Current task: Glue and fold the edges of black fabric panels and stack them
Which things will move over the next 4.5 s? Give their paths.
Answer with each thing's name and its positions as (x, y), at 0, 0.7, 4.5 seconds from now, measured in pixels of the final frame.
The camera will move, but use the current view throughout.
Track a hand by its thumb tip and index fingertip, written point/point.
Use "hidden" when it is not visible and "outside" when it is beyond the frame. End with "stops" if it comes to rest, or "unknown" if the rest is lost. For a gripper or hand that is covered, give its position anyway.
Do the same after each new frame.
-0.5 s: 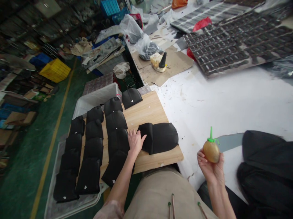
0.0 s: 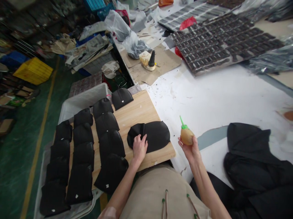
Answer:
glue squeeze bottle with green nozzle: (187, 136) (187, 136) (191, 151)
black fabric panel: (151, 136) (159, 139) (145, 137)
left hand: (145, 141)/(146, 135) (139, 140)/(141, 136) (151, 133)/(156, 130)
right hand: (194, 136)/(188, 132) (192, 136)/(188, 132) (196, 151)/(192, 147)

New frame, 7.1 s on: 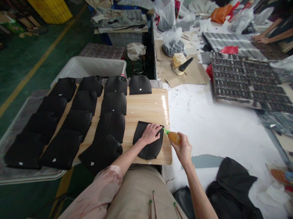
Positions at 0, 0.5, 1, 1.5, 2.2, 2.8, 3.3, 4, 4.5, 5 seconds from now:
glue squeeze bottle with green nozzle: (174, 138) (175, 144) (175, 149) (175, 155) (175, 158) (174, 164) (173, 169) stops
left hand: (159, 134)/(163, 128) (159, 134)/(162, 128) (159, 134)/(162, 128) (159, 134)/(162, 128) (157, 157)/(159, 151) (156, 158)/(157, 153) (156, 157)/(156, 152) stops
right hand: (172, 139)/(177, 133) (172, 145)/(178, 138) (171, 150)/(178, 143) (172, 156)/(178, 150) (171, 159)/(178, 153) (170, 166)/(177, 159) (171, 170)/(177, 162) (170, 176)/(175, 167) stops

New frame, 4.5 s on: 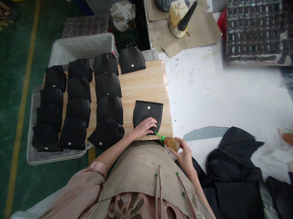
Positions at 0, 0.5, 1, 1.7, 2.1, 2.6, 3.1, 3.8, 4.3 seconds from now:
glue squeeze bottle with green nozzle: (172, 144) (172, 143) (190, 143) (179, 137) (178, 138) (177, 137) (177, 139) (177, 142) (175, 144)
left hand: (155, 132)/(156, 128) (155, 132)/(156, 128) (160, 126)/(159, 121) (162, 121)/(160, 118) (162, 121)/(160, 118) (162, 121)/(160, 118) (162, 121)/(160, 118) (160, 125)/(161, 118) (157, 128)/(160, 120)
right hand: (170, 146)/(175, 139) (171, 145)/(176, 138) (198, 143)/(188, 136) (176, 140)/(184, 135) (174, 139)/(183, 134) (173, 139)/(182, 134) (175, 141)/(182, 134) (174, 143)/(181, 137) (172, 146)/(179, 139)

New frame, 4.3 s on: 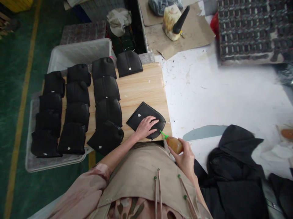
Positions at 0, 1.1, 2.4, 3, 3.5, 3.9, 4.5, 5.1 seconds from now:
glue squeeze bottle with green nozzle: (174, 145) (172, 147) (170, 151) (167, 152) (167, 151) (167, 152) (173, 147) (173, 148)
left hand: (156, 129)/(159, 121) (154, 138)/(154, 135) (154, 135)/(154, 135) stops
right hand: (172, 146)/(178, 139) (171, 149)/(177, 142) (168, 153)/(174, 145) (164, 154)/(169, 145) (166, 153)/(169, 145) (166, 154)/(170, 145) (171, 150)/(178, 142) (170, 150)/(178, 143)

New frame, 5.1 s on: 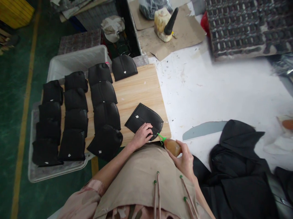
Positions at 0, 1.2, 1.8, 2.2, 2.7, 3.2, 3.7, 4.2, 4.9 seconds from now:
glue squeeze bottle with green nozzle: (172, 147) (182, 146) (176, 143) (177, 141) (178, 140) (178, 141) (177, 140) (174, 144) (170, 146)
left hand: (152, 135)/(152, 135) (160, 128)/(159, 124) (159, 127)/(159, 124) (159, 127)/(160, 123) stops
right hand: (169, 149)/(176, 141) (177, 148)/(186, 141) (172, 145)/(180, 139) (173, 143)/(181, 136) (175, 142)/(182, 136) (174, 142)/(181, 135) (175, 143)/(182, 136) (172, 146)/(179, 139) (168, 148)/(174, 141)

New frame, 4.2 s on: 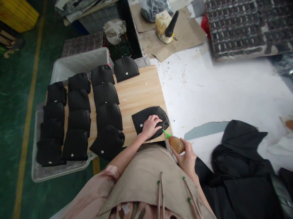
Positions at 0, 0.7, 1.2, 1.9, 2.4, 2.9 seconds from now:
glue squeeze bottle with green nozzle: (176, 144) (171, 146) (167, 148) (159, 149) (155, 149) (165, 148)
right hand: (174, 146)/(181, 139) (170, 148)/(176, 141) (166, 149)/(171, 141) (158, 150)/(161, 142) (155, 151)/(156, 143) (164, 150)/(167, 141)

